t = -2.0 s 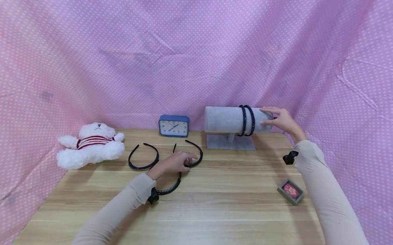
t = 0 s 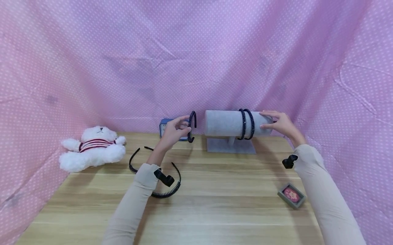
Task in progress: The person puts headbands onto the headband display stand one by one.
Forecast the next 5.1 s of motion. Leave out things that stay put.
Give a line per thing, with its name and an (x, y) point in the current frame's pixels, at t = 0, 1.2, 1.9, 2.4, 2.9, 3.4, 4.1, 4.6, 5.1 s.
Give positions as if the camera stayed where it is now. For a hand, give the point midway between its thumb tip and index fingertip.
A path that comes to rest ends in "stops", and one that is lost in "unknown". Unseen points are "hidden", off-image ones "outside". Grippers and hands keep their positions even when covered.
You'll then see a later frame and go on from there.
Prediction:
black toothed headband: (191, 126) (207, 122) (211, 122) (217, 122) (224, 123) (230, 123) (235, 123) stops
left hand: (188, 123) (207, 114) (211, 117) (216, 120) (224, 120) (231, 120) (236, 119) (212, 124) (179, 165)

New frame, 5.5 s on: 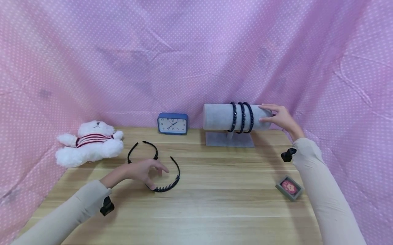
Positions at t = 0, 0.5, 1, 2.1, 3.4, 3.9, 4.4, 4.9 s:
black toothed headband: (165, 188) (167, 185) (174, 179) (174, 149) (193, 121) (201, 118) (204, 118) (205, 117)
left hand: (159, 183) (159, 188) (169, 183) (172, 151) (191, 115) (202, 110) (206, 109) (207, 110)

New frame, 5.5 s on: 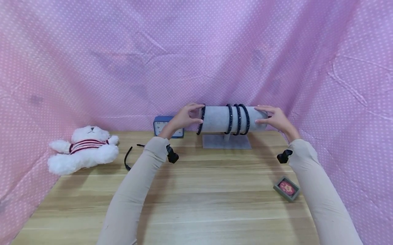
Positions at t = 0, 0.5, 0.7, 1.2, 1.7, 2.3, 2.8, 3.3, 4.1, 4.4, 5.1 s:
black toothed headband: (202, 119) (205, 119) (208, 119) (216, 120) (221, 119) stops
black toothed headband: (127, 161) (127, 161) (127, 161) (127, 161) (127, 161) (127, 161) (127, 161) (127, 161) (139, 166) (146, 159) (145, 147)
left hand: (202, 113) (205, 114) (208, 114) (217, 114) (222, 114) (220, 112) (185, 125) (149, 155) (140, 169) (143, 163) (145, 146)

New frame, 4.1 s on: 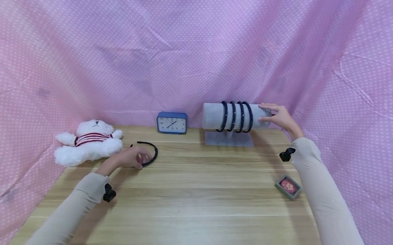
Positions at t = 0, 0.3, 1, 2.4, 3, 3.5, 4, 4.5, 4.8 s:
black toothed headband: (148, 160) (156, 153) (156, 141) (190, 122) (197, 118) (201, 115) (205, 114) (206, 115) (207, 116)
left hand: (144, 164) (147, 158) (149, 142) (182, 114) (193, 109) (199, 105) (204, 104) stops

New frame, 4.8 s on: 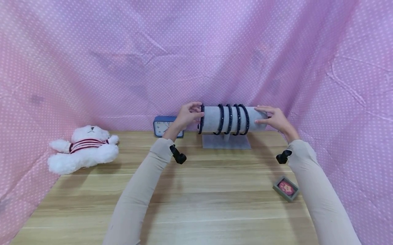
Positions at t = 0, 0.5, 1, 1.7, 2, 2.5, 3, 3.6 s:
black toothed headband: (202, 119) (202, 119) (204, 119) (204, 119) (206, 120) (207, 119) (208, 119) (213, 120)
left hand: (202, 108) (202, 113) (203, 114) (204, 117) (206, 117) (207, 116) (208, 117) (214, 117)

